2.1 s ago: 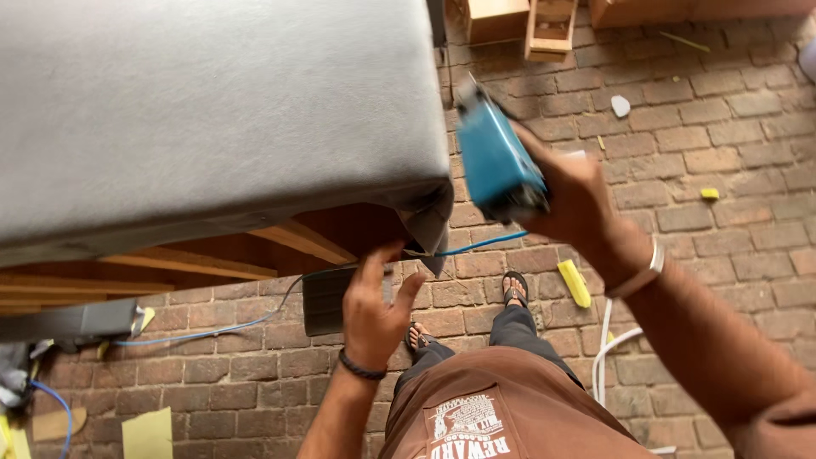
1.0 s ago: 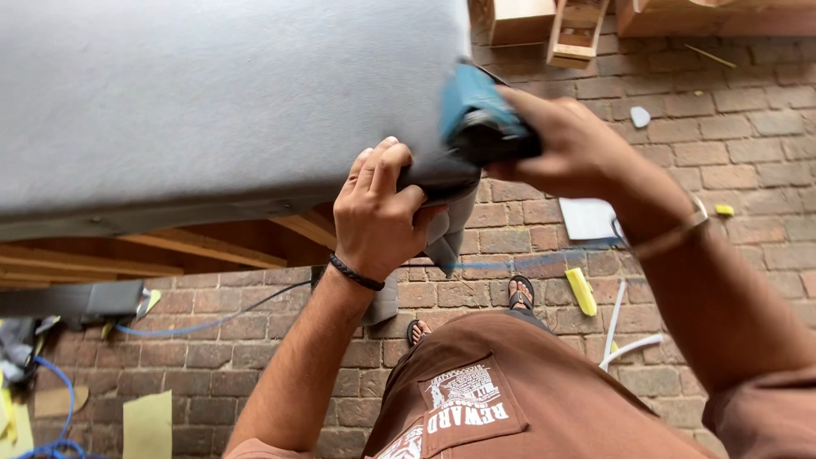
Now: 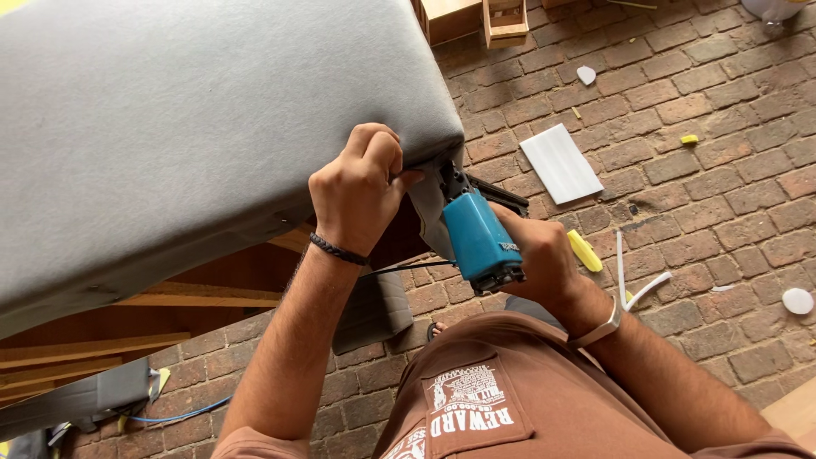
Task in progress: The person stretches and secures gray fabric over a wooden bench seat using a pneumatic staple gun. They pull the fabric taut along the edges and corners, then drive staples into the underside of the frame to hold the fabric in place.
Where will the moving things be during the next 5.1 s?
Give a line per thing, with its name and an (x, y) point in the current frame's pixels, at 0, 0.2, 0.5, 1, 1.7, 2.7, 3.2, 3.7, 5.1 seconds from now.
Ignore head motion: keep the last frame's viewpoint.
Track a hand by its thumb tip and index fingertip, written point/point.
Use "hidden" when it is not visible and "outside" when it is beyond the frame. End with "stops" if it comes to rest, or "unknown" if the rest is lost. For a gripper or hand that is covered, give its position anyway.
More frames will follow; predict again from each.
teal pneumatic staple gun: (482, 232) (473, 236) (473, 235) (482, 249) (465, 244) (518, 241) (560, 214) (581, 181) (528, 205)
blue air hose: (414, 266) (412, 264) (413, 271) (418, 266) (410, 265) (485, 291) (544, 298) (587, 280) (498, 348)
left hand: (421, 170)/(392, 170) (410, 161)/(393, 171) (407, 156)/(393, 172) (394, 150)/(392, 172) (391, 140)/(399, 165) (419, 137)/(410, 154) (511, 91)/(463, 87) (509, 113)/(469, 96) (467, 343)/(456, 334)
right hand: (467, 263)/(480, 197) (459, 261)/(474, 197) (469, 261)/(480, 201) (468, 264)/(480, 215) (461, 261)/(473, 226) (512, 257)/(519, 248) (554, 237)/(557, 233) (573, 195)/(569, 189) (543, 220)/(492, 218)

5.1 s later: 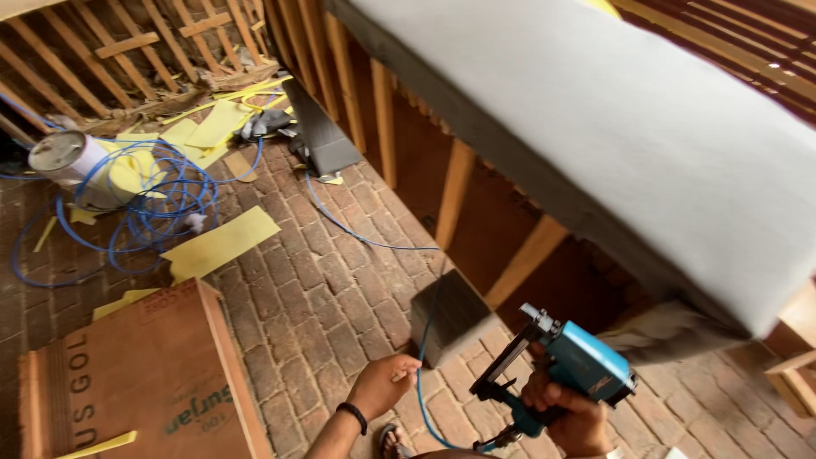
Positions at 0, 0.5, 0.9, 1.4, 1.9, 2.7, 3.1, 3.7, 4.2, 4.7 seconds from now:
teal pneumatic staple gun: (561, 372) (449, 290) (400, 236) (368, 171) (374, 161) (351, 133) (337, 120) (377, 217) (422, 214) (405, 202)
blue air hose: (421, 395) (349, 329) (284, 249) (271, 130) (271, 163) (248, 154) (233, 141) (281, 185) (311, 178) (294, 180)
left hand: (414, 372)/(417, 364) (335, 352)/(333, 345) (304, 180)/(309, 172) (441, 92)/(474, 74) (429, 103)/(460, 93) (431, 44)/(445, 58) (429, 38)/(443, 55) (492, 156)/(530, 144) (506, 177)/(546, 169) (514, 134)/(546, 154)
right hand: (553, 387)/(534, 347) (466, 289)/(448, 261) (415, 235)/(411, 215) (374, 179)/(383, 167) (388, 170)/(368, 176) (367, 140)/(363, 127) (354, 125)/(349, 115) (389, 222)/(393, 218) (428, 234)/(416, 228) (418, 218)/(417, 205)

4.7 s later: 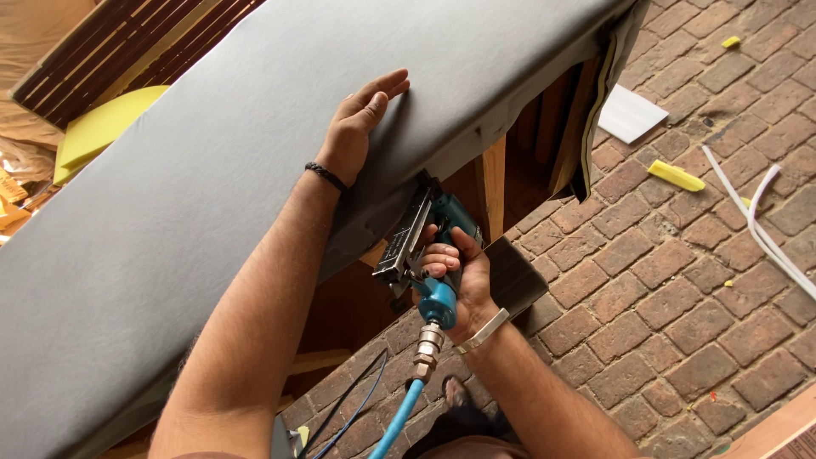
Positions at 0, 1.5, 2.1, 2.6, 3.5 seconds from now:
teal pneumatic staple gun: (431, 249) (601, 264) (704, 211) (612, 217) (433, 242)
blue air hose: (399, 418) (480, 389) (494, 327) (587, 391) (454, 423)
left hand: (382, 93)/(401, 71) (548, 281)/(547, 222) (686, 277)/(668, 226) (556, 231)/(582, 242) (321, 163)/(288, 146)
right hand: (455, 230)/(438, 232) (601, 274)/(568, 249) (708, 223)/(693, 223) (627, 217)/(589, 215) (453, 230)/(433, 227)

